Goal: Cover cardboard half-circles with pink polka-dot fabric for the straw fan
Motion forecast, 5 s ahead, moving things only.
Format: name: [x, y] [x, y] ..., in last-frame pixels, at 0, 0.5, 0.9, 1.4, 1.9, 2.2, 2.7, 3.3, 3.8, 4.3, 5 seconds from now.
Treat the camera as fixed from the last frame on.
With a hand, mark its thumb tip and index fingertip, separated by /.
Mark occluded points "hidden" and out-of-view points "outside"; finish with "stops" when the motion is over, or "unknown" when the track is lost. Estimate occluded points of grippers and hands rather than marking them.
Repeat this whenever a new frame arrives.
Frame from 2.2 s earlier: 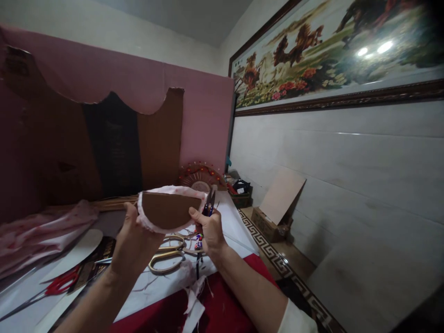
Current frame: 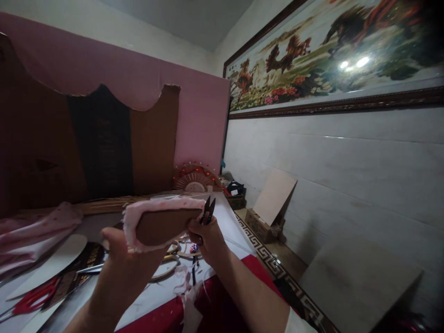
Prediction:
cardboard half-circle with pink polka-dot fabric: [163, 224] [153, 230] [146, 220] [153, 218] [152, 219] [156, 218] [158, 218] [162, 221] [162, 220] [162, 229] [161, 240]
small black thread snips: [207, 213] [204, 221] [207, 219] [208, 216] [208, 217] [209, 217] [209, 217] [207, 218] [206, 218] [199, 221] [173, 249]
right hand: [185, 223]/[198, 226] [180, 230]/[193, 236] [183, 227]/[192, 222] [186, 223]/[193, 217] [184, 225]/[193, 220] [186, 223]/[193, 221] [188, 222]/[194, 220] [188, 223]/[194, 221] [188, 222]/[194, 220] [186, 224]/[189, 223] [164, 259]/[172, 246]

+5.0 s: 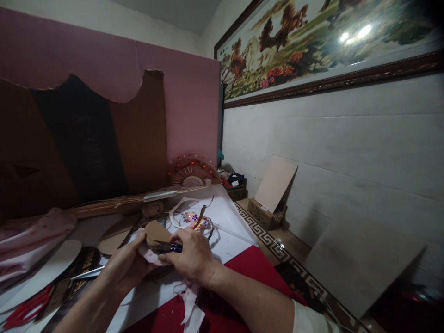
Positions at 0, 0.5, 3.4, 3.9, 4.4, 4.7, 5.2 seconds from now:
cardboard half-circle with pink polka-dot fabric: [155, 240] [156, 241] [169, 237] [164, 234] [154, 237] stops
small black thread snips: [169, 248] [174, 240] [195, 216] [196, 216] [192, 217] [189, 220] [184, 223]
left hand: [151, 234]/[156, 230] [149, 234]/[154, 232] [165, 242]/[184, 237] [141, 219]/[147, 213] unknown
right hand: [159, 259]/[168, 245] [163, 256]/[172, 241] [175, 222]/[184, 226] [177, 224]/[187, 228] [178, 216]/[181, 227] [172, 227]/[183, 232] [171, 225]/[180, 233]

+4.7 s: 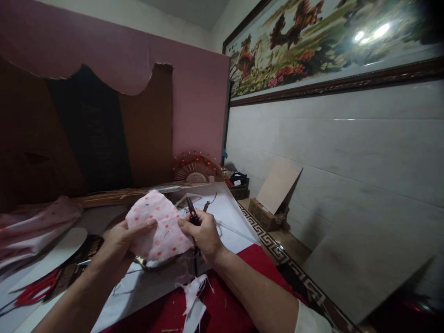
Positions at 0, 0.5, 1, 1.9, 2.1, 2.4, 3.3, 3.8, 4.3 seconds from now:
cardboard half-circle with pink polka-dot fabric: [157, 228] [159, 227] [169, 216] [180, 207] [182, 207] [177, 210] [172, 232] [161, 232] [149, 237]
small black thread snips: [194, 214] [189, 216] [199, 208] [207, 203] [209, 203] [205, 204] [198, 206] [200, 199] [183, 230]
left hand: [161, 223]/[156, 217] [162, 224]/[159, 218] [163, 217]/[165, 228] [169, 233]/[166, 240] [168, 232]/[167, 235] [150, 212]/[160, 216] [155, 230]/[173, 221] [137, 244]/[161, 230] [122, 245]/[144, 234]
right hand: [177, 220]/[187, 226] [176, 218]/[184, 226] [183, 215]/[188, 214] [191, 208]/[195, 207] [192, 207]/[197, 207] [189, 210]/[193, 209] [185, 223]/[185, 216] [200, 194]/[190, 206] [182, 244]/[186, 218]

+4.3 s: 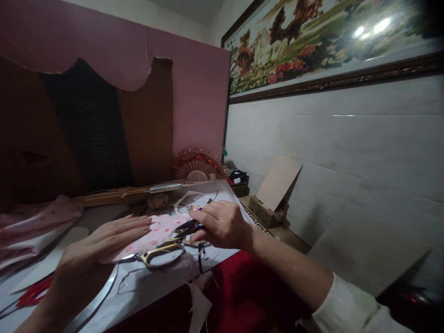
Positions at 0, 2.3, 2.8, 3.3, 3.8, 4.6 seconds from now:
small black thread snips: [188, 227] [172, 239] [159, 245] [156, 249] [170, 241] [167, 281]
right hand: [187, 241]/[190, 215] [171, 257]/[180, 230] [158, 258]/[169, 236] [152, 264]/[168, 244] [166, 259]/[174, 236] [163, 271]/[161, 257]

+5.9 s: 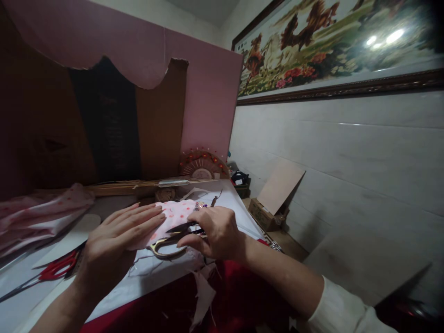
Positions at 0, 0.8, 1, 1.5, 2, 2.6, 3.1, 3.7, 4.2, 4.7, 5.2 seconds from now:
small black thread snips: [183, 228] [175, 232] [173, 233] [167, 237] [167, 237] [193, 242] [193, 220] [193, 221] [186, 224] stops
right hand: [176, 244]/[189, 223] [169, 246]/[185, 224] [168, 246]/[184, 224] [158, 256]/[177, 229] [157, 262]/[176, 229] [187, 270]/[199, 233] [193, 229]/[202, 214] [191, 230]/[199, 214] [181, 242]/[194, 218] [182, 236]/[194, 217] [182, 240]/[196, 221]

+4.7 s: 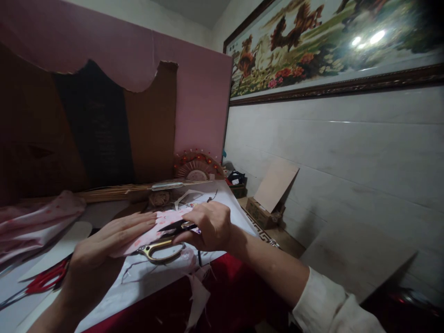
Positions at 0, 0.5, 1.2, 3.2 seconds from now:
cardboard half-circle with pink polka-dot fabric: [155, 229] [155, 229] [154, 223] [164, 227]
small black thread snips: [177, 227] [178, 229] [194, 221] [203, 211]
left hand: [135, 236]/[154, 225] [137, 239]/[155, 227] [135, 233]/[155, 221] [132, 212]/[159, 212]
right hand: [172, 240]/[185, 221] [172, 245]/[186, 225] [185, 233]/[197, 213] [187, 216]/[191, 219]

